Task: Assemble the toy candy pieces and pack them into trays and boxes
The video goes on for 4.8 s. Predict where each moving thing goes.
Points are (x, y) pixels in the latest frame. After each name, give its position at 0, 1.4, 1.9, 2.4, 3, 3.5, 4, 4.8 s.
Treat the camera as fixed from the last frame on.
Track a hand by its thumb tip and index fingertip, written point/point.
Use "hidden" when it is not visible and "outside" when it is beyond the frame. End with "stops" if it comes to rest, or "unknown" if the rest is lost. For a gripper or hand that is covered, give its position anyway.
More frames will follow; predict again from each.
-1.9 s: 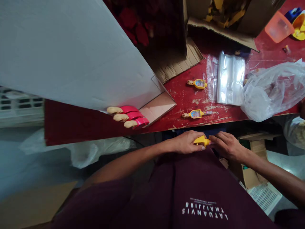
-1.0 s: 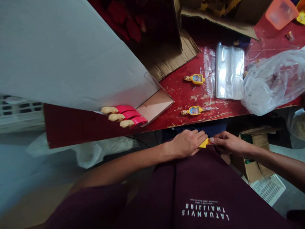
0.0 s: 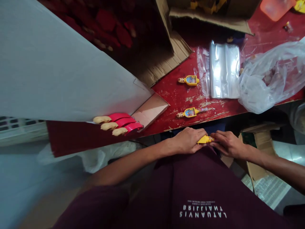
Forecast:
yellow giraffe toy: (204, 139) (189, 104) stops
yellow giraffe toy: (191, 80) (191, 82) (191, 84) (188, 101) (206, 120) (192, 137) (191, 142) (196, 144)
small clear candy tube: hidden hidden hidden hidden (234, 110) (209, 131) (206, 140) hidden
left hand: (204, 145)/(204, 139) (192, 84)/(189, 78) (192, 83)/(186, 82) (191, 100)/(182, 97) (213, 129)/(209, 114) (200, 146)/(204, 132) (199, 151)/(203, 142) (198, 149)/(202, 144)

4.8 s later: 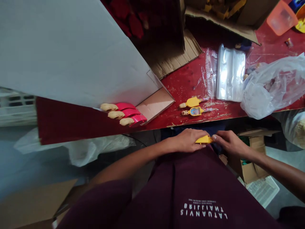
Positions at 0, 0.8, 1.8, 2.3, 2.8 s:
yellow giraffe toy: (203, 140) (225, 100) (199, 96) (155, 95) (149, 93)
small clear candy tube: hidden (231, 108) (180, 101) hidden hidden
left hand: (205, 146)/(207, 141) (191, 107)/(193, 97) (174, 106)/(162, 96) (183, 109)/(177, 102) (183, 110)/(180, 104)
right hand: (211, 137)/(214, 143) (230, 111)/(231, 107) (194, 102)/(199, 95) (156, 98)/(154, 93) (151, 97)/(150, 90)

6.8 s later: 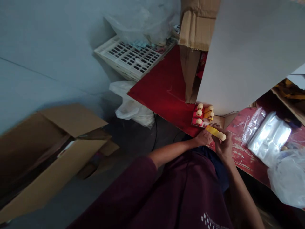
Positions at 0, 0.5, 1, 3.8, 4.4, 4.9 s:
yellow giraffe toy: (214, 132) (205, 132) (204, 124) (190, 120) stops
red giraffe toy: hidden hidden hidden (220, 131) (226, 135) (228, 135)
right hand: (213, 136)/(218, 129) (208, 137)/(204, 130) (209, 127)/(207, 121) outside unknown

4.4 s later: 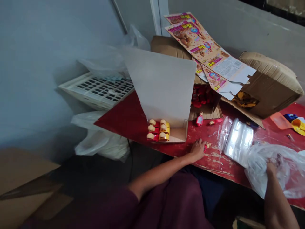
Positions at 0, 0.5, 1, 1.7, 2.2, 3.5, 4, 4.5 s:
red giraffe toy: (205, 147) (204, 145) (204, 143) (204, 148) (205, 148) (217, 151) stops
red giraffe toy: (200, 120) (200, 120) (200, 120) (200, 120) (200, 120) (200, 121) (201, 130) (203, 141)
small clear candy tube: hidden (256, 161) (212, 159) (210, 159) (209, 159) (220, 161) stops
left hand: (202, 152)/(205, 144) (209, 141)/(208, 141) (207, 135)/(205, 133) (208, 140)/(206, 138) (210, 142)/(208, 140) (204, 124)/(199, 117) unknown

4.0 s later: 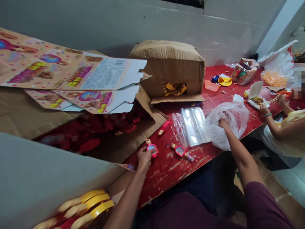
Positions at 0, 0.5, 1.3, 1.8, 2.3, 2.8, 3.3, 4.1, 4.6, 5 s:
red giraffe toy: (151, 148) (156, 160) (155, 172) (153, 175) (155, 170) (157, 170) (158, 168) stops
small clear candy tube: hidden hidden (169, 177) (164, 182) (164, 180) (167, 179) (166, 178) (166, 177) (165, 180) (162, 181)

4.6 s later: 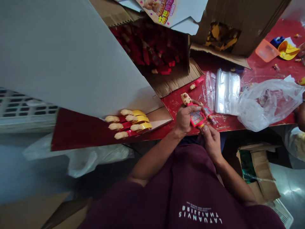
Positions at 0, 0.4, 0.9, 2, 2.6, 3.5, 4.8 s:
red giraffe toy: (206, 111) (206, 111) (206, 111) (206, 111) (206, 111) (206, 110) (157, 119)
red giraffe toy: (196, 116) (195, 116) (196, 116) (160, 117) (149, 111) (146, 109) (146, 109)
left hand: (200, 108)/(197, 105) (199, 107)/(196, 104) (200, 108)/(198, 105) (179, 127)/(172, 119) (179, 126)/(173, 119) (178, 126)/(170, 117) (177, 130)/(177, 125)
right hand: (203, 127)/(197, 131) (203, 126)/(199, 131) (201, 128)/(199, 127) (163, 119)/(158, 113) (152, 112)/(146, 109) (202, 112)/(206, 106) (153, 122)/(148, 115)

